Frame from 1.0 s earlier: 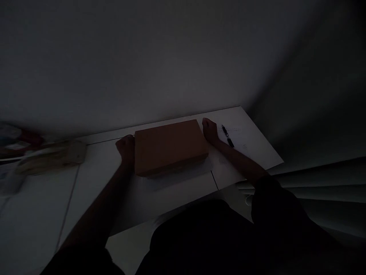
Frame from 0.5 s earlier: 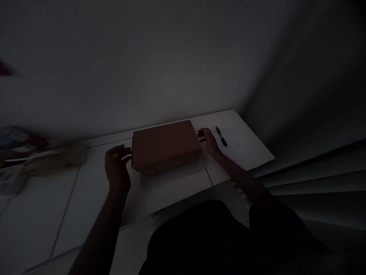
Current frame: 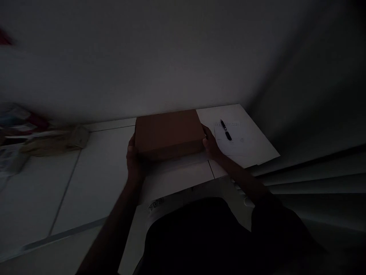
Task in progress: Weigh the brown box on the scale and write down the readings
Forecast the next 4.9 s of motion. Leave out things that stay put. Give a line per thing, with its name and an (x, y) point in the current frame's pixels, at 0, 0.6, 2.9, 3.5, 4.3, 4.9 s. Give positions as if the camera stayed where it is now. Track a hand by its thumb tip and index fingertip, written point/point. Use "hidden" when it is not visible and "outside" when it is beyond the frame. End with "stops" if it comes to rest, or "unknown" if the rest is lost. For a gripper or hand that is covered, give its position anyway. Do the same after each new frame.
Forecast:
brown cardboard box: (170, 135) (174, 134) (98, 166) stops
black pen: (226, 131) (226, 131) (226, 131) (226, 129) (237, 119) (236, 119)
left hand: (130, 144)/(138, 133) (136, 142)/(144, 131) (100, 188)/(65, 175) (233, 169)/(241, 163) (230, 166)/(235, 162) (231, 167)/(235, 163)
right hand: (204, 139)/(198, 123) (202, 136)/(197, 123) (158, 149)/(160, 150) (222, 128)/(224, 124) (226, 116)/(224, 119) (225, 118)/(228, 124)

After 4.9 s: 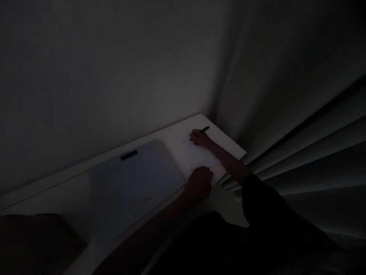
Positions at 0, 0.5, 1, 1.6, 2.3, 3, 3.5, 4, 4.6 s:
brown cardboard box: (37, 246) (37, 246) (37, 246) (37, 246) (37, 246) (37, 246) (38, 246) (27, 255) (66, 196)
black pen: (200, 132) (201, 131) (203, 130) (192, 146) stops
left hand: (208, 182)/(211, 176) (208, 182)/(211, 176) (208, 182)/(211, 176) (208, 181)/(214, 170) (180, 225)/(188, 210) unknown
right hand: (190, 134)/(194, 138) (190, 134)/(194, 137) (192, 131)/(195, 136) (194, 139)/(187, 138) (194, 139)/(188, 135) (124, 191)/(115, 188) outside/(15, 248) outside/(15, 244) (75, 208)/(72, 186)

